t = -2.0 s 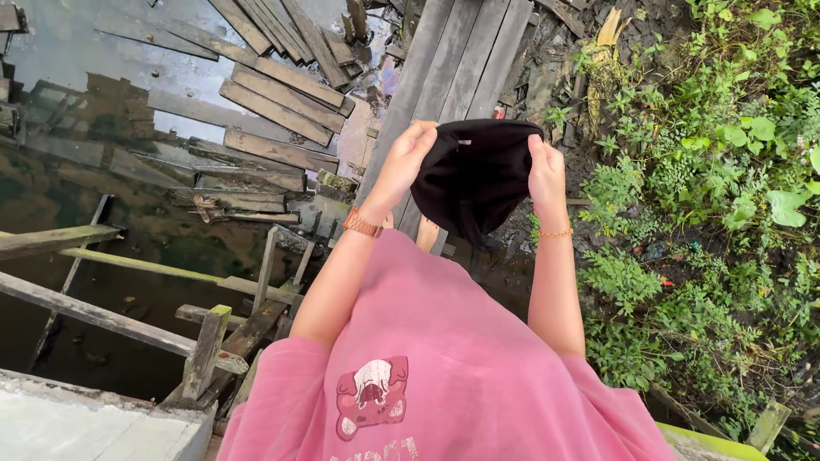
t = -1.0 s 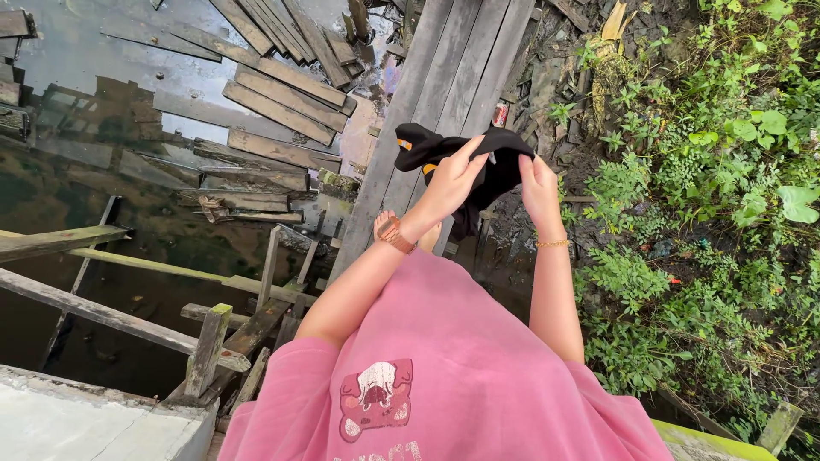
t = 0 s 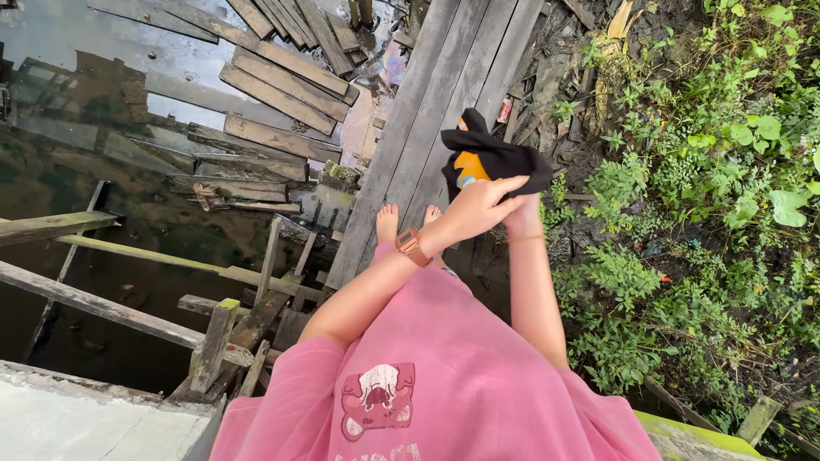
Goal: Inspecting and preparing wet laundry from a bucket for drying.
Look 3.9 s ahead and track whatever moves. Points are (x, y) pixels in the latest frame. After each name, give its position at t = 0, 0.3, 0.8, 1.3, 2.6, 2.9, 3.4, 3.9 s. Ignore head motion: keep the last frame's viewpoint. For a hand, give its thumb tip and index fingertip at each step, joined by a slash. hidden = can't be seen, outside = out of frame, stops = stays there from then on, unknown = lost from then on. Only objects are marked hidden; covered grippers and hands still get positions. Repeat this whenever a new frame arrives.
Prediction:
black garment with orange print: (497, 158) (527, 169) (552, 198) (546, 230) (495, 237) (494, 246) stops
left hand: (523, 198)/(526, 176) (509, 220)/(519, 201) (521, 242)/(523, 221) (536, 270)/(531, 261) (478, 319)/(488, 297) (488, 314)/(490, 293) (479, 280)/(479, 258) (460, 256)/(450, 232)
right hand: (535, 163)/(509, 155) (554, 168)/(538, 153) (590, 203)/(568, 180) (570, 217)/(559, 198) (498, 228)/(489, 205) (491, 236)/(505, 207) (494, 236)/(497, 212) (470, 239)/(482, 218)

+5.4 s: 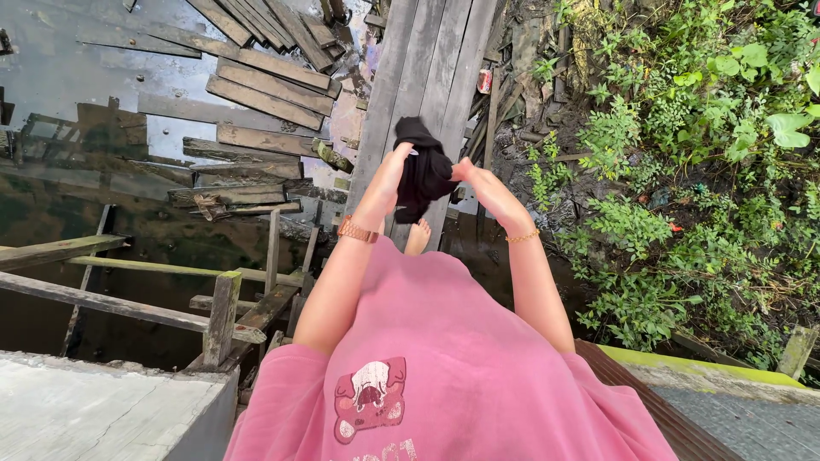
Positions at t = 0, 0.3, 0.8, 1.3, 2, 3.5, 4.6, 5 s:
black garment with orange print: (422, 170) (414, 167) (455, 161) (473, 158) (492, 161) (534, 131) (414, 261) (408, 332)
left hand: (409, 142)/(426, 152) (412, 150)/(426, 151) (386, 150)/(392, 144) (370, 145)/(377, 147) (373, 148)/(372, 162) (437, 189)/(429, 184) (344, 298)/(341, 286) (338, 324)/(332, 311)
right hand: (459, 167)/(451, 174) (460, 164)/(471, 175) (561, 131)/(554, 149) (608, 130)/(596, 145) (632, 132)/(624, 142) (638, 53)/(636, 70) (489, 240)/(486, 247) (454, 357)/(453, 352)

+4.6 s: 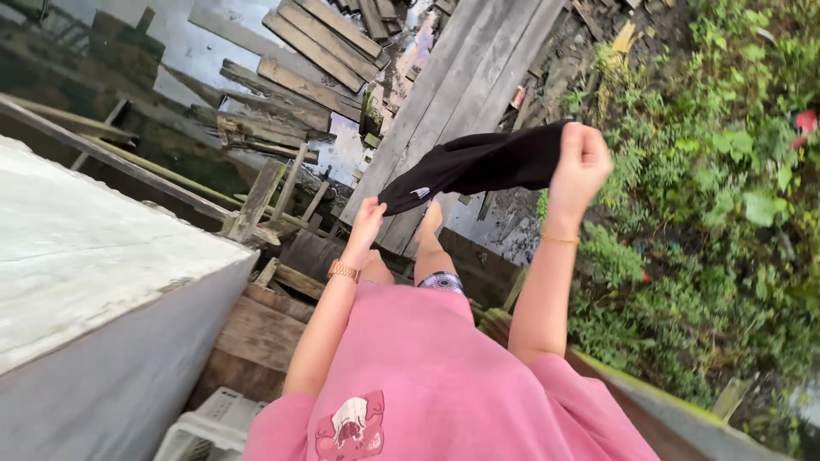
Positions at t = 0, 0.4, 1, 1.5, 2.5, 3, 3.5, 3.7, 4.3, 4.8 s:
black garment with orange print: (477, 164) (456, 222) (493, 265) (525, 280) (514, 306) (504, 305) (471, 274) (457, 277) stops
left hand: (385, 203)/(381, 197) (376, 223)/(368, 215) (391, 244)/(380, 232) (385, 242)/(380, 231) (516, 298)/(521, 275) (519, 301)/(525, 295) (509, 293)/(515, 279) (511, 294)/(516, 280) (504, 299)/(507, 282) (504, 297)/(508, 280)
right hand: (573, 125)/(566, 135) (529, 205)/(524, 207) (583, 284)/(575, 283) (642, 297)/(632, 294) (542, 287)/(537, 284) (528, 300)/(530, 297) (531, 300)/(544, 285) (538, 299)/(543, 290) (549, 291)/(554, 283) (557, 278)/(564, 276)

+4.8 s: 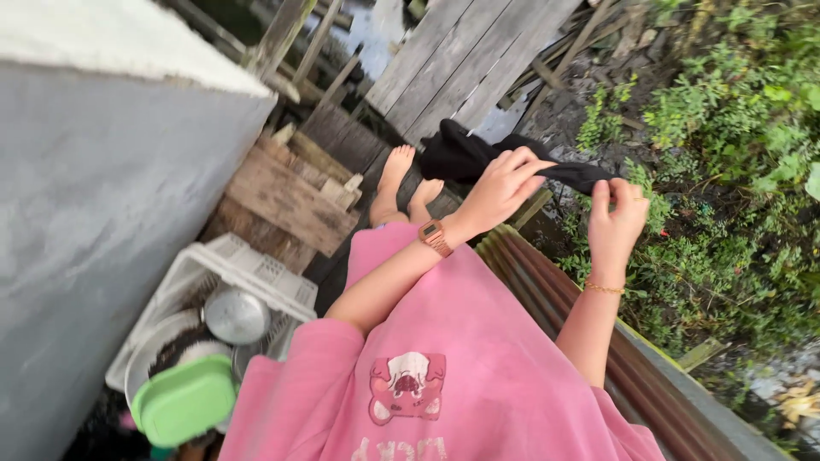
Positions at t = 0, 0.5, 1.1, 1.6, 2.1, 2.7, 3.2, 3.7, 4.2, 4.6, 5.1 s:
black garment with orange print: (493, 156) (527, 159) (564, 177) (580, 175) (528, 151) (487, 94) (559, 172) (520, 128) (512, 149) (516, 154) (500, 144)
left hand: (543, 183)/(554, 165) (561, 183)/(574, 168) (536, 159)/(549, 149) (581, 198)/(600, 173) (592, 184)/(597, 167) (407, 5)/outside (492, 168)/(502, 140) (505, 179)/(520, 143) (503, 155)/(508, 140) (506, 143)/(514, 148) (478, 117)/(451, 130)
right hand: (602, 183)/(610, 183) (595, 186)/(607, 187) (637, 175)/(632, 180) (619, 183)/(621, 183) (497, 168)/(508, 149) (580, 150)/(573, 136) (551, 139)/(546, 134) (542, 132)/(537, 120) (534, 124)/(535, 103) (528, 173)/(545, 143) (529, 168)/(540, 157)

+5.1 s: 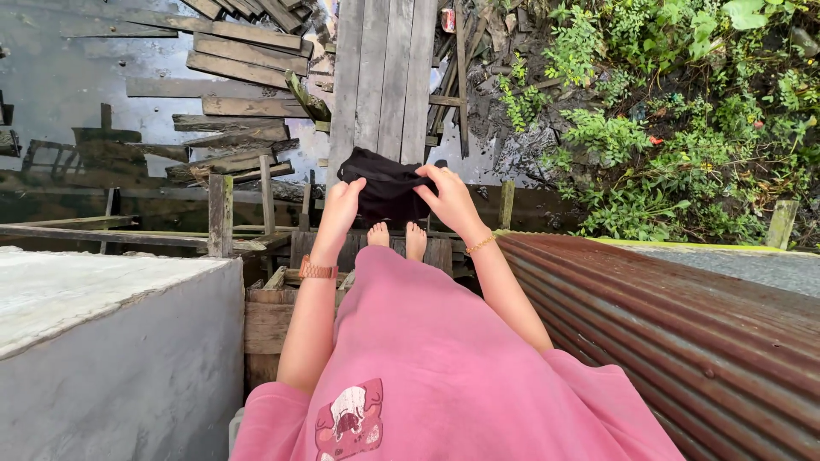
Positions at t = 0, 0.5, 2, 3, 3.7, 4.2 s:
black garment with orange print: (387, 186) (388, 196) (402, 185) (496, 175) (473, 184) (428, 213)
left hand: (361, 179)/(350, 199) (358, 179)/(365, 185) (400, 179)/(407, 165) (457, 180)/(460, 181) (445, 180)/(456, 172) (461, 176)/(473, 168)
right hand: (416, 188)/(419, 175) (414, 204)/(427, 179) (431, 191)/(422, 201) (576, 119)/(572, 111) (556, 137)/(557, 123) (495, 189)/(480, 166)

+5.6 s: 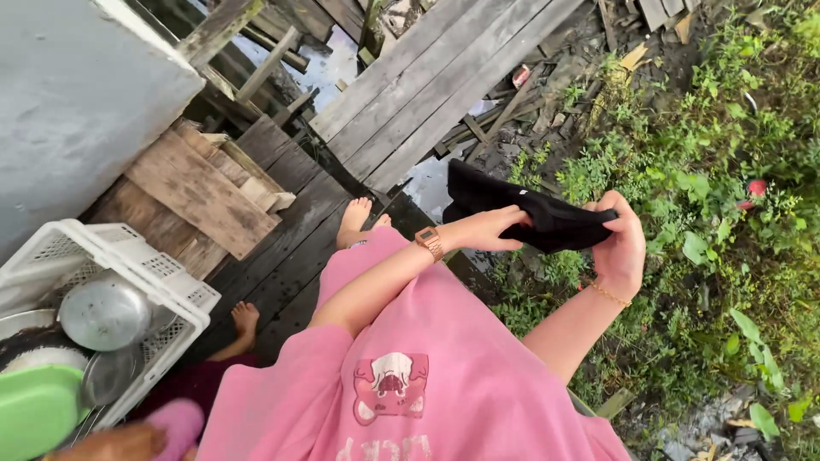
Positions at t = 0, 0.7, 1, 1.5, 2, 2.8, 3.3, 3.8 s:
black garment with orange print: (532, 214) (561, 221) (573, 223) (575, 222) (570, 218) (565, 220) (548, 219) (548, 220)
left hand: (520, 246)/(528, 226) (547, 248)/(554, 230) (552, 250)/(561, 233) (548, 247)/(555, 230) (549, 246)/(553, 230) (546, 247)/(549, 228) (530, 247)/(529, 225) (536, 249)/(537, 222)
right hand: (610, 221)/(606, 214) (652, 233)/(652, 227) (666, 237)/(663, 230) (655, 231)/(652, 228) (647, 225)/(646, 224) (638, 227)/(636, 224) (613, 223)/(610, 219) (621, 229)/(618, 222)

